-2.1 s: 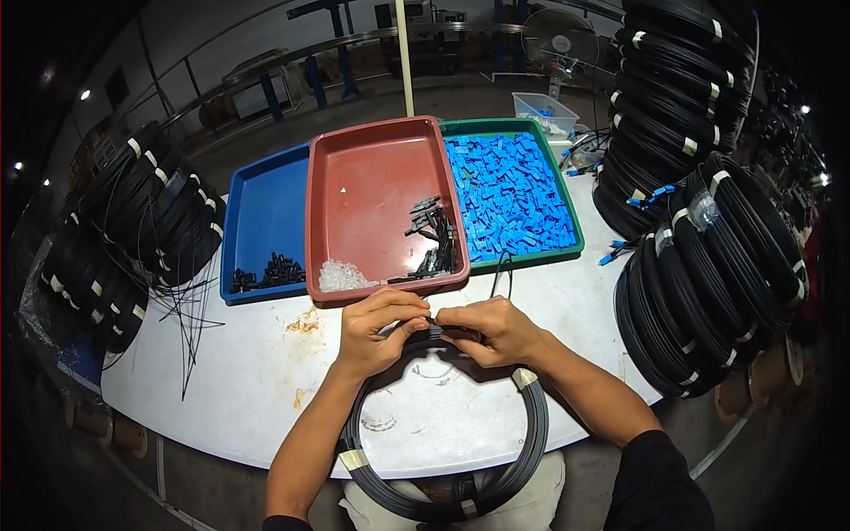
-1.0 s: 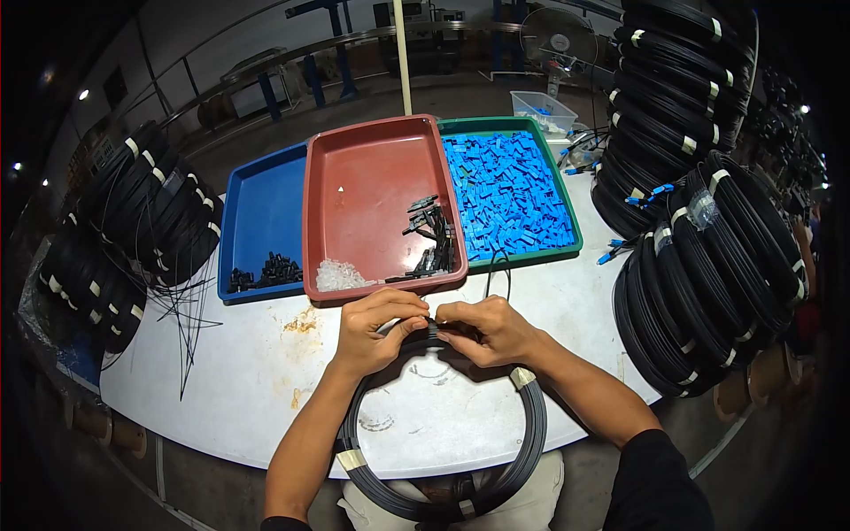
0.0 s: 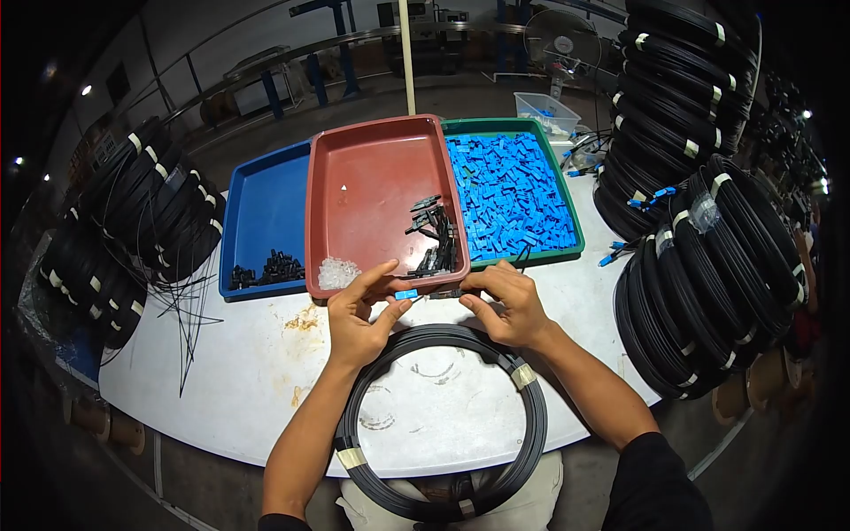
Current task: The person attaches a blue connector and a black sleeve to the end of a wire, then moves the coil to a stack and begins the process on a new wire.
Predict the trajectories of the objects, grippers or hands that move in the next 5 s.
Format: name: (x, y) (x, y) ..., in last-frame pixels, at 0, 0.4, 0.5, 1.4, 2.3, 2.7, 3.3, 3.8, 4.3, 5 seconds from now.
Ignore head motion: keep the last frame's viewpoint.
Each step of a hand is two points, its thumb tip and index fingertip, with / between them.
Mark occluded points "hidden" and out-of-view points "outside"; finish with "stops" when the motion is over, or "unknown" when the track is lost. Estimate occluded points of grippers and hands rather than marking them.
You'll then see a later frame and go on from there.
blue connector housing: (406, 293) (414, 303) (415, 306) (421, 314) (424, 330) (423, 320) (423, 315) (422, 314) (430, 310) (430, 307)
left hand: (407, 301)/(397, 267) (417, 313)/(403, 266) (416, 314)/(403, 268) (428, 323)/(426, 306) (436, 336)/(430, 328) (425, 326)/(423, 312) (427, 321)/(422, 306) (428, 323)/(423, 306) (424, 317)/(420, 304) (422, 314)/(415, 304)
right hand: (464, 299)/(466, 289) (459, 304)/(462, 292) (458, 306)/(460, 294) (458, 311)/(456, 303) (450, 326)/(452, 319) (454, 320)/(453, 311) (455, 314)/(455, 306) (453, 315)/(452, 306) (458, 312)/(456, 303) (462, 307)/(458, 298)

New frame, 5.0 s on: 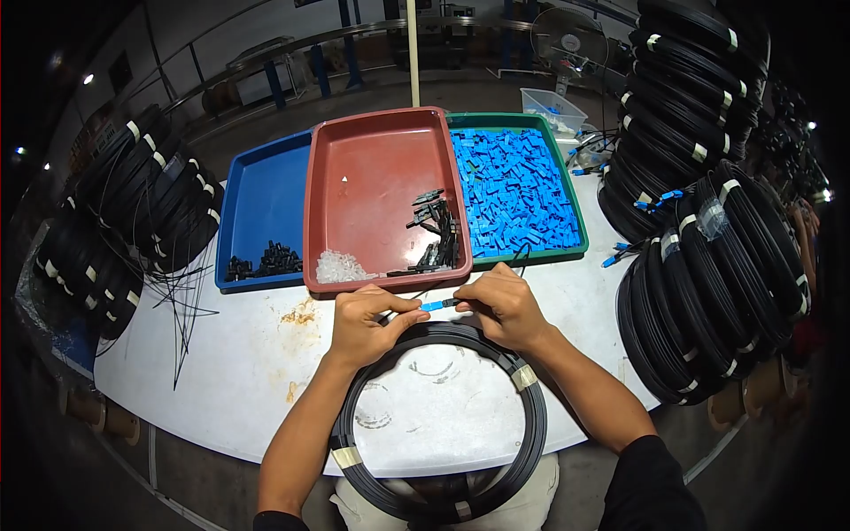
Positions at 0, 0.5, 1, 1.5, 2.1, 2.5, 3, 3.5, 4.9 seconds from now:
taped coil of black cable: (438, 422) (436, 423) (439, 422) (432, 427) (440, 429) (435, 518) (481, 462) (472, 429) (446, 430)
blue connector housing: (432, 305) (412, 292) (375, 292) (358, 291) hidden hidden hidden (561, 281) (582, 309)
left hand: (423, 312)/(416, 302) (403, 305)/(397, 297) (355, 312)/(347, 307) (331, 300)/(326, 306) (289, 304)/(304, 313) (297, 312)/(315, 329) (347, 361)/(367, 339) (384, 343)/(385, 322) (387, 370)/(393, 338)
right hand: (463, 305)/(460, 297) (456, 304)/(452, 265) (429, 377)/(421, 358) (340, 431)/(357, 379) (352, 466)/(338, 439) outside/(341, 503) (610, 454)/(611, 348) (566, 413)/(568, 363) (395, 279)/(401, 275)

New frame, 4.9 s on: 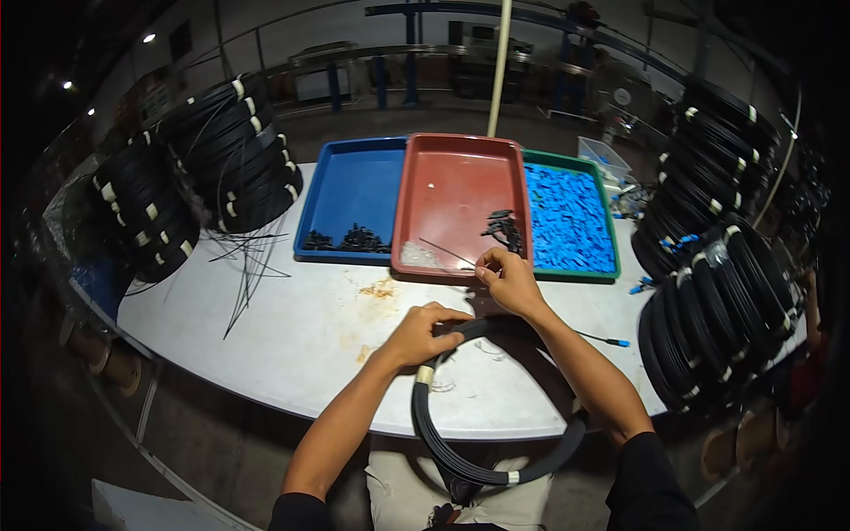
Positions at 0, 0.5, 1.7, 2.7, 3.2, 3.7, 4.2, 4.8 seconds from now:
taped coil of black cable: (499, 401) (467, 386) (458, 358) (503, 413) (508, 401) (497, 402) (470, 370) (458, 348)
small black sleeve: hidden hidden hidden (441, 234) (487, 278) (396, 266) hidden hidden
left hand: (461, 341)/(468, 318) (421, 351)/(423, 318) (313, 238)/(320, 235) (439, 237)/(438, 226) (487, 282)/(487, 273) (393, 271)/(395, 262) (304, 235)/(307, 229) (341, 242)/(338, 238)
right hand: (477, 270)/(481, 268) (409, 262)/(412, 263) (396, 278)/(398, 271) (498, 271)/(499, 267) (528, 284)/(528, 285) (488, 262)/(488, 261) (390, 274)/(391, 271) (390, 276)/(391, 274)

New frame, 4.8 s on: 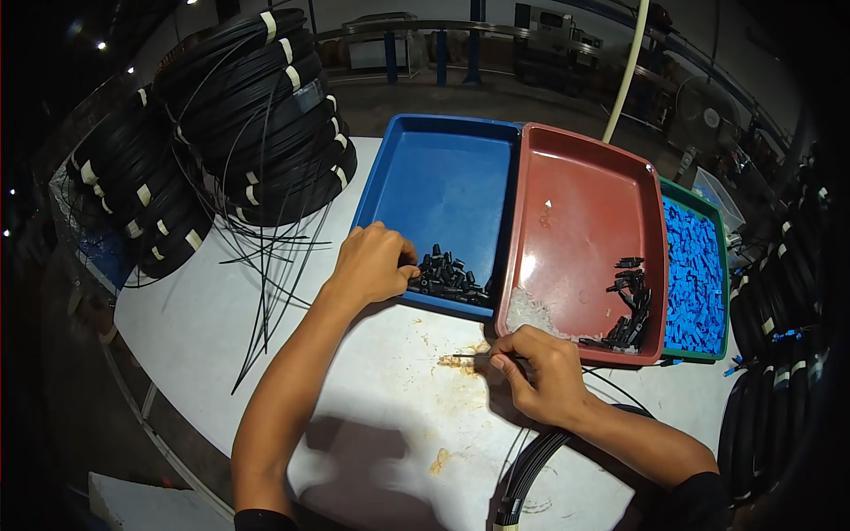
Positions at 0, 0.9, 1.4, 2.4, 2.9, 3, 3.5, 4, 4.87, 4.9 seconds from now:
taped coil of black cable: (584, 489) (591, 499) (610, 514) (628, 501) (628, 504) (631, 504) (634, 503) (628, 503) stops
small black sleeve: hidden (460, 271) (640, 343) (633, 376) (637, 381) (638, 382) (642, 391) (648, 390) hidden hidden
left hand: (412, 272)/(407, 262) (466, 283)/(469, 238) (634, 355)/(643, 319) (622, 383)/(632, 354) (628, 387)/(640, 367) (629, 389)/(642, 369) (632, 395)/(648, 385) (634, 396)/(642, 388) (626, 344)/(633, 311) (625, 344)/(632, 310)
right hand: (497, 358)/(499, 355) (522, 364)/(525, 358) (649, 355)/(650, 354) (666, 382)/(664, 384) (668, 386)/(665, 388) (672, 387)/(670, 387) (671, 394)/(675, 392) (663, 393)/(667, 390) (647, 413)/(649, 403) (646, 413)/(648, 403)

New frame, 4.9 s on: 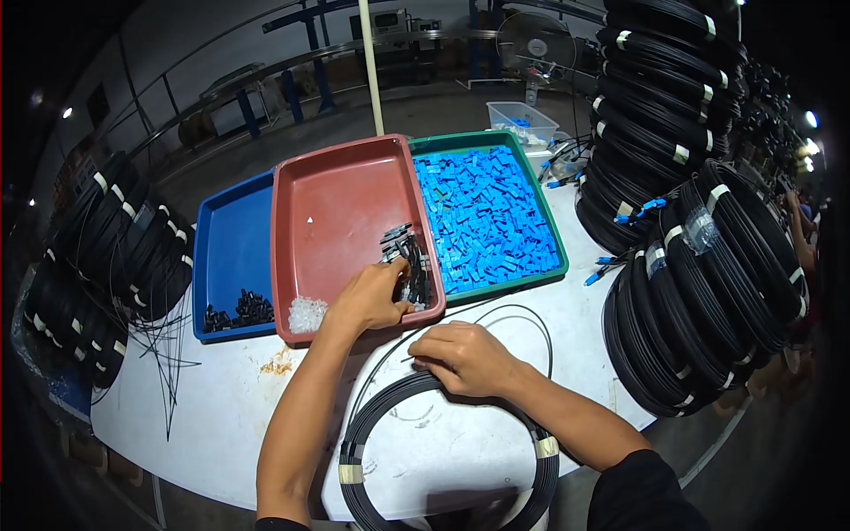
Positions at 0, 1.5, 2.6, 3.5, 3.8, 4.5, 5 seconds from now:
black and white connector body: hidden hidden (378, 258) (389, 327) (395, 340) (388, 349) (396, 347)
left hand: (406, 306)/(402, 274) (370, 253)/(367, 248) (377, 265)/(376, 261) (382, 333)/(374, 320) (389, 342)/(381, 328) (394, 355)/(389, 326) (395, 354)/(397, 329)

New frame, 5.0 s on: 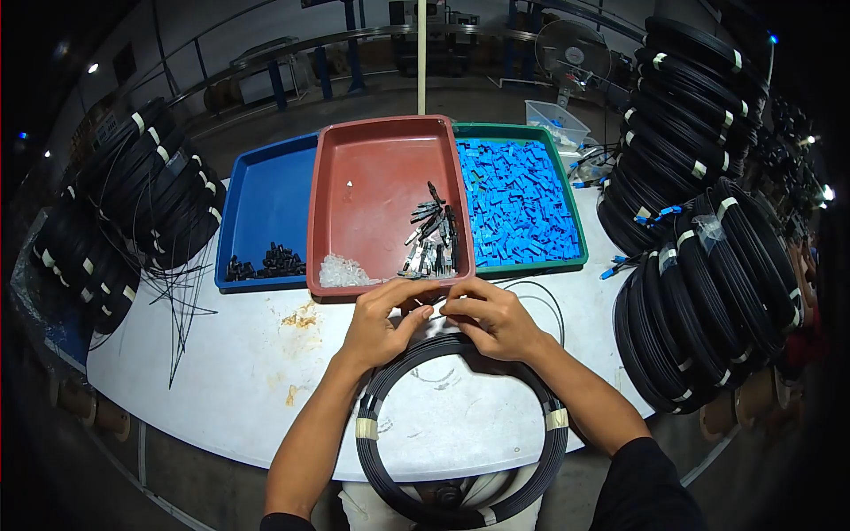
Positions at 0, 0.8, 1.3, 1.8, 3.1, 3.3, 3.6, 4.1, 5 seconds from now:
black and white connector body: (432, 304) (424, 301) (426, 302) (425, 310) (420, 312) (414, 311) (418, 320) (418, 319) (437, 315)
left hand: (430, 311)/(435, 287) (428, 309)/(427, 288) (427, 313)/(419, 286) (430, 314)/(424, 283) (430, 314)/(429, 304) (425, 314)/(425, 305) (434, 320)/(429, 307) (440, 324)/(435, 313) (430, 324)/(436, 315)
right hand: (460, 324)/(445, 310) (460, 329)/(446, 315) (466, 317)/(451, 305) (459, 309)/(453, 302) (459, 314)/(447, 303) (465, 308)/(453, 292) (471, 318)/(455, 306) stops

